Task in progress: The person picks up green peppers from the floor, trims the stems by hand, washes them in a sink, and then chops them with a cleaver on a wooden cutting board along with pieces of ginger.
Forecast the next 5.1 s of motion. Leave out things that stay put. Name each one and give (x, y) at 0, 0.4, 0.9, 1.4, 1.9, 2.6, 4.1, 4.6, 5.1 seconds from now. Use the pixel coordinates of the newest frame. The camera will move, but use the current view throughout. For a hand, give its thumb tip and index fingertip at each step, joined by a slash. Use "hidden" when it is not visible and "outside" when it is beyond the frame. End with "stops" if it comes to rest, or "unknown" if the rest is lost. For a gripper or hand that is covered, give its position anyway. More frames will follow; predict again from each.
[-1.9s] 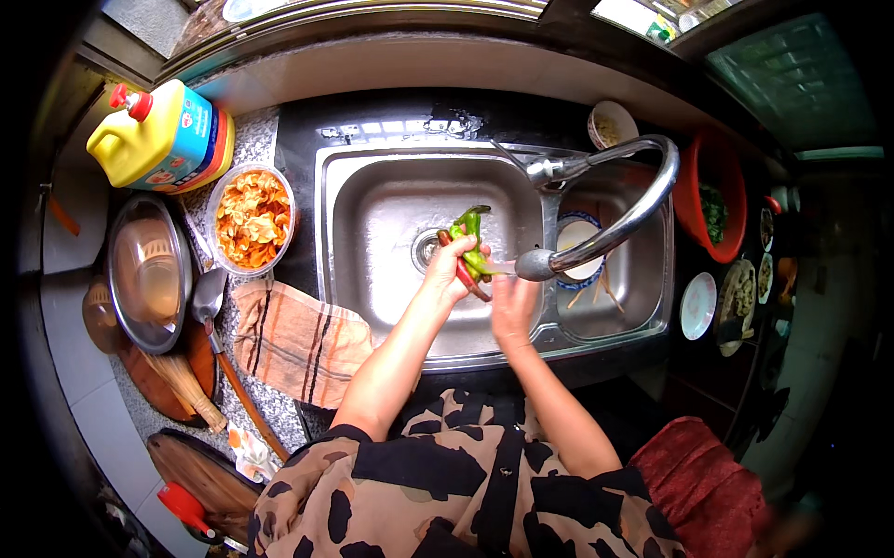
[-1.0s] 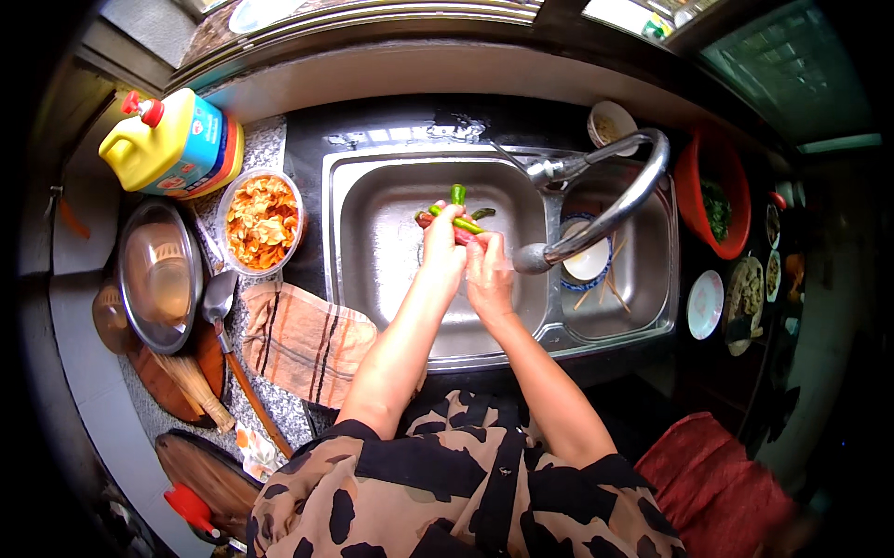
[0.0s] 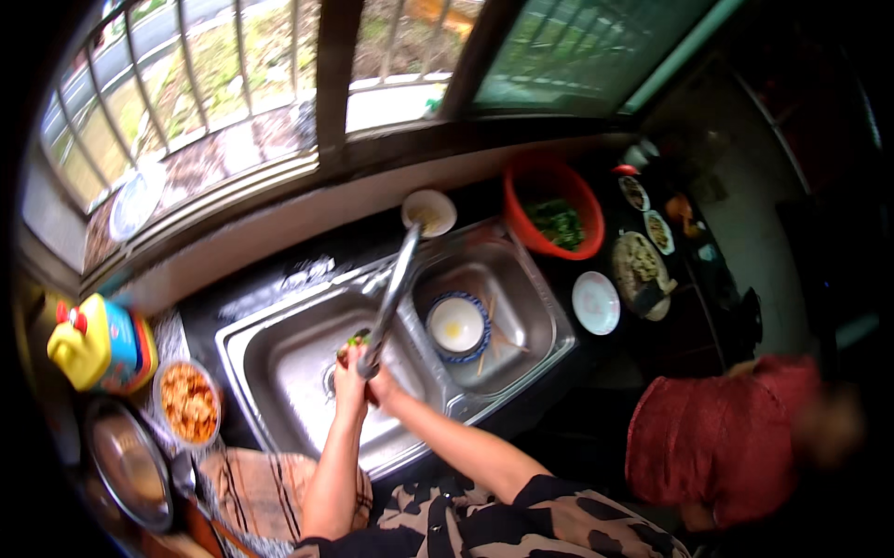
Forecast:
bunch of green and red peppers: (355, 354) (348, 351) (342, 353) (343, 368) (374, 367) (313, 414) (393, 393) (397, 407) (395, 411)
red chili pepper: hidden hidden hidden hidden hidden hidden (395, 412) (404, 426) (400, 431)
left hand: (351, 351)/(354, 344) (339, 340)/(333, 331) (348, 339)/(341, 340) (332, 341)/(338, 338) (396, 375)/(377, 355) (325, 407)/(304, 398) (373, 366)/(378, 359) (351, 389)/(352, 390) (353, 383)/(346, 386)
right hand: (360, 351)/(349, 352) (341, 365)/(354, 342) (347, 365)/(365, 344) (359, 366)/(350, 366) (391, 372)/(369, 377) (366, 374)/(360, 357) (387, 389)/(372, 382) (396, 404)/(385, 391) (386, 408)/(378, 406)

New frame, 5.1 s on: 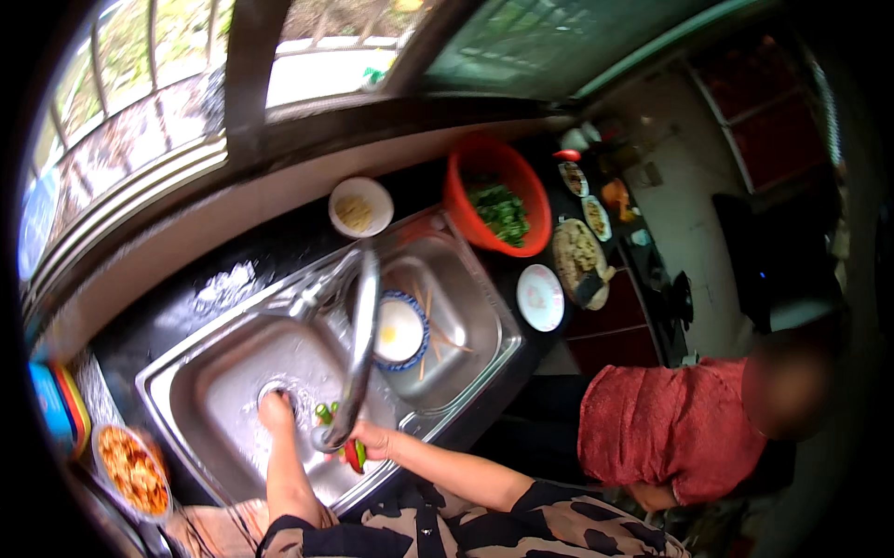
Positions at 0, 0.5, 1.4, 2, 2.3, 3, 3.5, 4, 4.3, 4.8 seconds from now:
bunch of green and red peppers: (342, 435) (334, 430) (299, 412) (286, 409) (282, 403) (297, 417) (275, 452) (269, 464) (294, 443) (376, 449)
left hand: (285, 396)/(278, 399) (267, 391)/(265, 385) (287, 422)/(281, 378) (299, 401)/(287, 378) (305, 394)/(292, 375) (276, 395)/(289, 383) (261, 449)/(260, 422) (259, 460)/(255, 435) (283, 422)/(286, 408) (366, 436)/(362, 411)
right hand: (332, 435)/(322, 431) (322, 429)/(315, 426) (284, 407)/(285, 381) (304, 402)/(295, 370) (297, 418)/(304, 383) (332, 444)/(318, 399) (291, 362)/(280, 330) (291, 395)/(274, 374) (321, 459)/(309, 433) (406, 462)/(411, 427)

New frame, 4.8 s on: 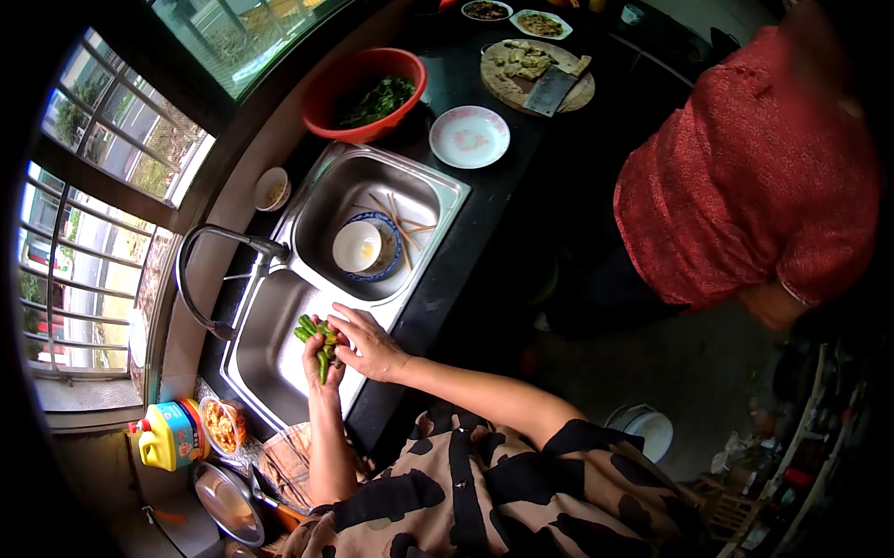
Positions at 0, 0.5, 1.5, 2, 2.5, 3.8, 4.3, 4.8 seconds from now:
bunch of green and red peppers: (320, 343) (317, 323) (470, 131) (494, 98) (515, 115) (513, 84) stops
cleaver with wooden handle: (552, 91) (552, 91) (552, 91) (551, 92) (524, 73) (539, 37) (543, 45) (552, 58)
left hand: (319, 336)/(316, 318) (327, 311)/(309, 300) (485, 136)/(461, 119) (506, 97)/(475, 92) (527, 114)/(495, 115) (527, 95)/(516, 87) (537, 99)/(531, 94) (554, 104)/(548, 100)
right hand: (341, 348)/(332, 316) (483, 321)/(473, 309) (592, 105)/(586, 86) (586, 93)/(576, 88) (567, 80)/(560, 85) (578, 51)/(566, 51) stops

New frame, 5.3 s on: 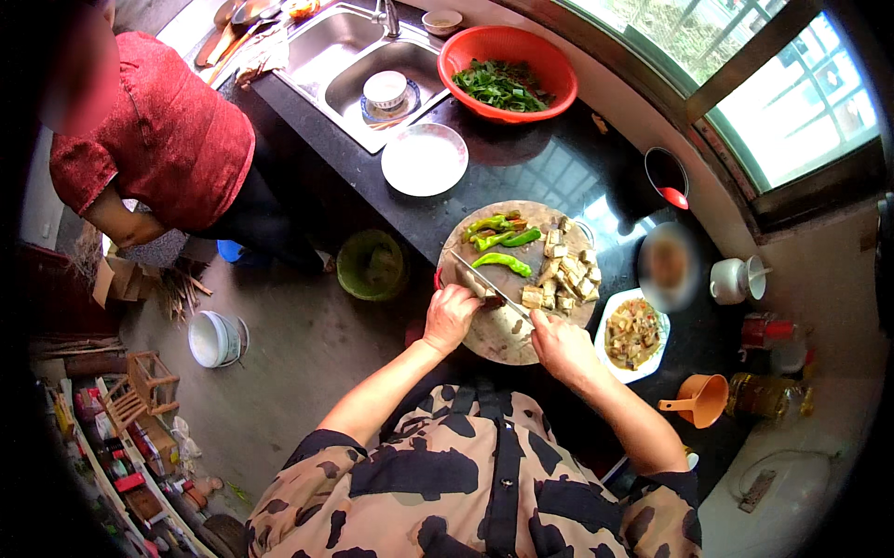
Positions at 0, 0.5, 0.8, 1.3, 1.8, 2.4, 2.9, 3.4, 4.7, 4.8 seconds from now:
cleaver with wooden handle: (487, 283) (487, 276) (487, 274) (481, 270) (487, 272) (476, 271) (482, 271) (518, 274) (501, 265) (496, 271)
red chili pepper: (478, 299) (478, 299) (481, 297) (480, 297) (482, 298) hidden hidden (482, 296) (490, 283) (488, 283)
left hand: (475, 308)/(478, 303) (479, 308)/(482, 304) (480, 307)/(484, 303) (480, 305)/(483, 303) (481, 305)/(483, 301) (481, 305)/(479, 303) (477, 315)/(481, 302) (468, 316)/(482, 305) (474, 283)/(474, 277) (476, 282)/(476, 277)
right hand: (537, 334)/(540, 324) (529, 316)/(537, 304) (526, 321)/(534, 310) (519, 321)/(528, 309) (522, 319)/(532, 307) (510, 321)/(519, 309) (510, 324)/(519, 314) (534, 334)/(542, 322) (530, 315)/(538, 308) (524, 319)/(530, 312)

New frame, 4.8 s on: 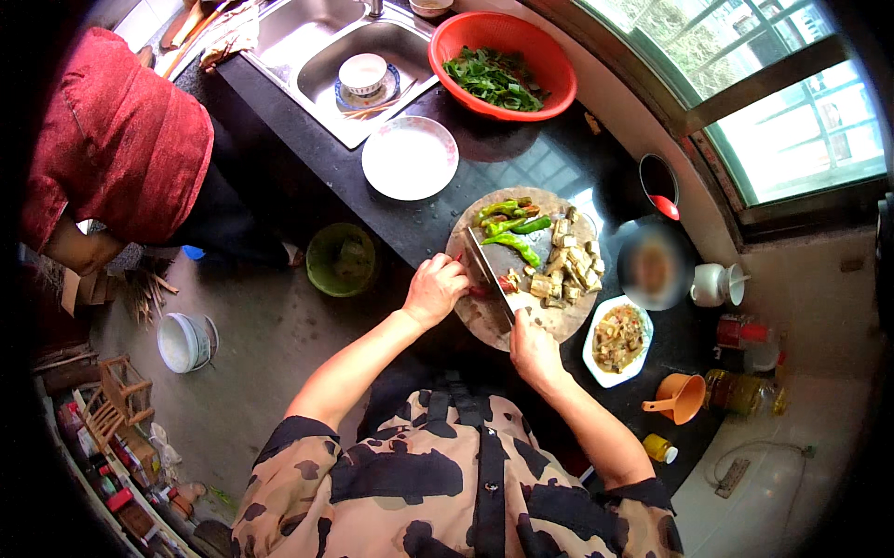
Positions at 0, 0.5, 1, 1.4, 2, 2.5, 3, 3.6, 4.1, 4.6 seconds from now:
cleaver with wooden handle: (487, 280) (490, 265) (487, 269) (483, 265) (485, 256) (482, 251) (480, 256) (479, 258) (490, 262) (517, 260)
red chili pepper: (478, 292) (479, 291) (477, 291) (479, 286) (474, 287) (471, 285) (471, 286) (500, 279) (489, 281) (479, 284)
left hand: (465, 290)/(465, 285) (466, 289)/(463, 284) (467, 288)/(464, 284) (470, 287)/(465, 285) (468, 285)/(463, 281) (461, 274)/(462, 272) (463, 281)/(464, 276) (464, 280)/(467, 277) (472, 279)/(475, 276) (477, 277)/(482, 275)
right hand: (516, 329)/(522, 322) (523, 316)/(528, 308) (513, 325)/(519, 315) (507, 320)/(515, 313) (509, 303)/(516, 297) (506, 302)/(513, 291) (498, 307)/(509, 300) (491, 314)/(501, 307) (503, 309)/(509, 293) (523, 312)/(527, 305)

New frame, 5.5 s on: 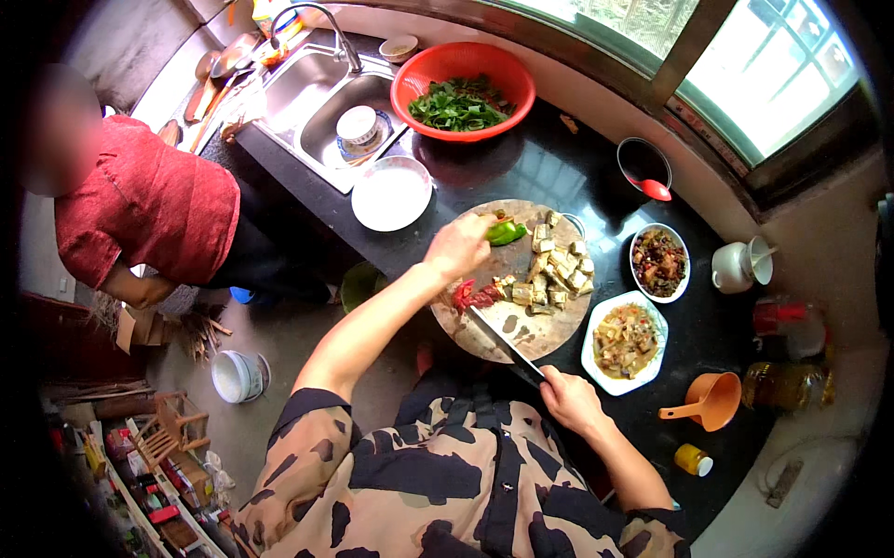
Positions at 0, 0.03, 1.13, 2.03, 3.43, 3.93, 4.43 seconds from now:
cleaver with wooden handle: (504, 343) (499, 342) (471, 288) (474, 293) (466, 283) (467, 279) (464, 274)
light green chili pepper: (485, 234) (481, 232) (460, 297) (462, 297) (462, 298) (484, 299) hidden
left hand: (483, 244)/(490, 222) (474, 240)/(480, 210) (446, 302)/(443, 299) (455, 299)/(455, 296) stops
right hand: (544, 385)/(545, 374) (540, 384)/(541, 374) (508, 333)/(515, 326) (497, 344)/(506, 334) (493, 330)/(501, 322) (489, 331)/(498, 325) (484, 322)/(493, 314)

